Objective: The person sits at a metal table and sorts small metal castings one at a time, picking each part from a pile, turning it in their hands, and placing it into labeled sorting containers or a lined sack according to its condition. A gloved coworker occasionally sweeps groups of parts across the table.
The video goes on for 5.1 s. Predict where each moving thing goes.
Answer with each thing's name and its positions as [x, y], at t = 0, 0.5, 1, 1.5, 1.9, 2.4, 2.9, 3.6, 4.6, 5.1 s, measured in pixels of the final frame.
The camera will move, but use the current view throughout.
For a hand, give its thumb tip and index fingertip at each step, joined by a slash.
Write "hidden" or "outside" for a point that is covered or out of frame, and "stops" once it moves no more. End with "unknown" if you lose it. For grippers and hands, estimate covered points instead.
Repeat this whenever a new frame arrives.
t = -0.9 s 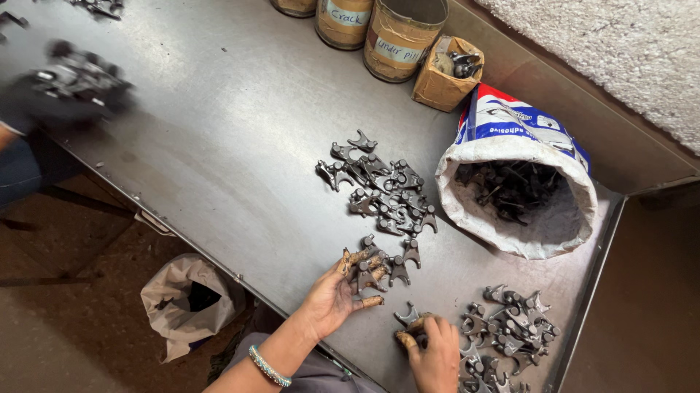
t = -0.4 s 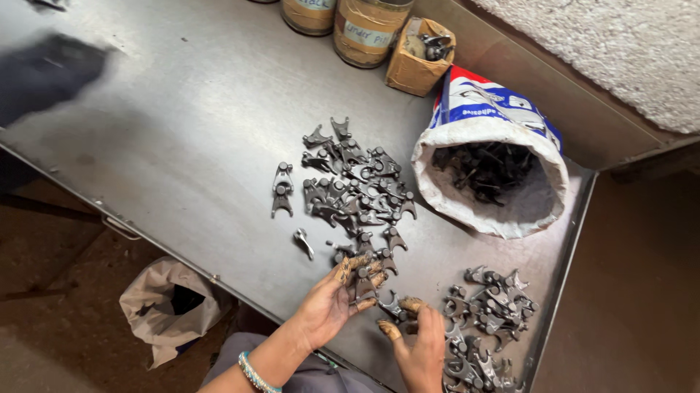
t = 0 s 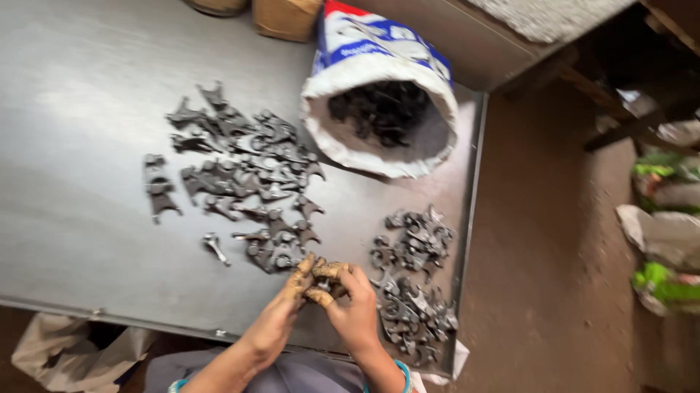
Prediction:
small bunch of dark forked castings: [326, 286] [445, 310] hidden hidden hidden hidden hidden hidden hidden hidden
forked metal casting: [321, 275] [321, 277] [322, 273] [326, 260] [319, 263] hidden hidden hidden hidden hidden
bunch of forked metal castings: hidden hidden hidden [242, 242] [272, 275] [262, 278] [259, 276] [273, 281] [271, 286] [255, 282]
forked metal casting: hidden hidden hidden hidden hidden [324, 253] [335, 259] [328, 270] [291, 283] [428, 288]
left hand: [295, 289]/[309, 266] [266, 271]/[262, 246] [257, 269]/[232, 217] [264, 250]/[241, 217] [278, 260]/[283, 253] [250, 254]/[264, 256] [245, 254]/[258, 255] [258, 256]/[276, 255] [258, 246]/[296, 257] [270, 265]/[270, 259]
right hand: [315, 294]/[324, 272] [431, 307]/[440, 300] [327, 294]/[337, 260] [331, 268]/[342, 256] [337, 251]/[331, 250] [321, 248]/[323, 235] [340, 267]/[345, 254] [340, 258]/[332, 251] [296, 292]/[303, 262] [419, 294]/[429, 277]

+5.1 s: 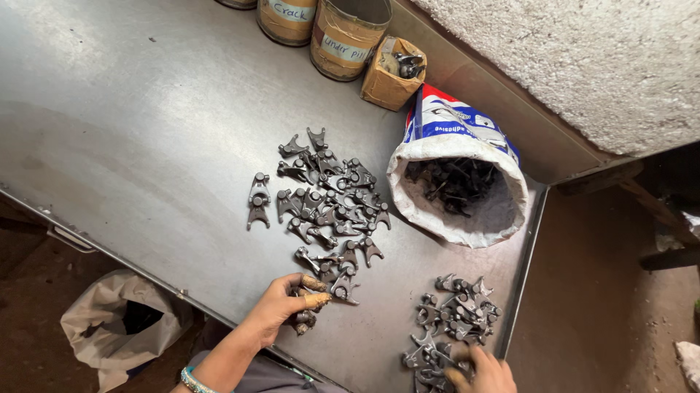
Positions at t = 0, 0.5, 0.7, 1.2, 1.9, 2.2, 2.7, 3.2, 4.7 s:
bunch of forked metal castings: [305, 309] [307, 313] [309, 315] [312, 326] [79, 374] [74, 354] [217, 312] [284, 304] [313, 326]
forked metal casting: [371, 250] [367, 251] [380, 295] [344, 312] hidden hidden hidden hidden hidden
forked metal casting: hidden hidden hidden hidden [354, 297] [351, 297] [381, 294] hidden hidden
forked metal casting: hidden hidden hidden hidden [335, 304] [335, 304] [335, 304] [337, 293] [354, 304]
left hand: [324, 297]/[322, 291] [326, 298]/[324, 295] [327, 297]/[326, 297] [333, 306]/[327, 301] [100, 340]/[90, 338] [91, 315]/[91, 315] [230, 277]/[246, 281] [289, 273]/[301, 276] [325, 295]/[333, 302]
right hand: [449, 370]/[462, 355] [366, 254]/[366, 242] [373, 294]/[388, 281] [338, 328]/[350, 304] [353, 307]/[358, 286] [358, 307]/[367, 294] [387, 305]/[382, 289] [332, 308]/[349, 284] [363, 304]/[358, 303]

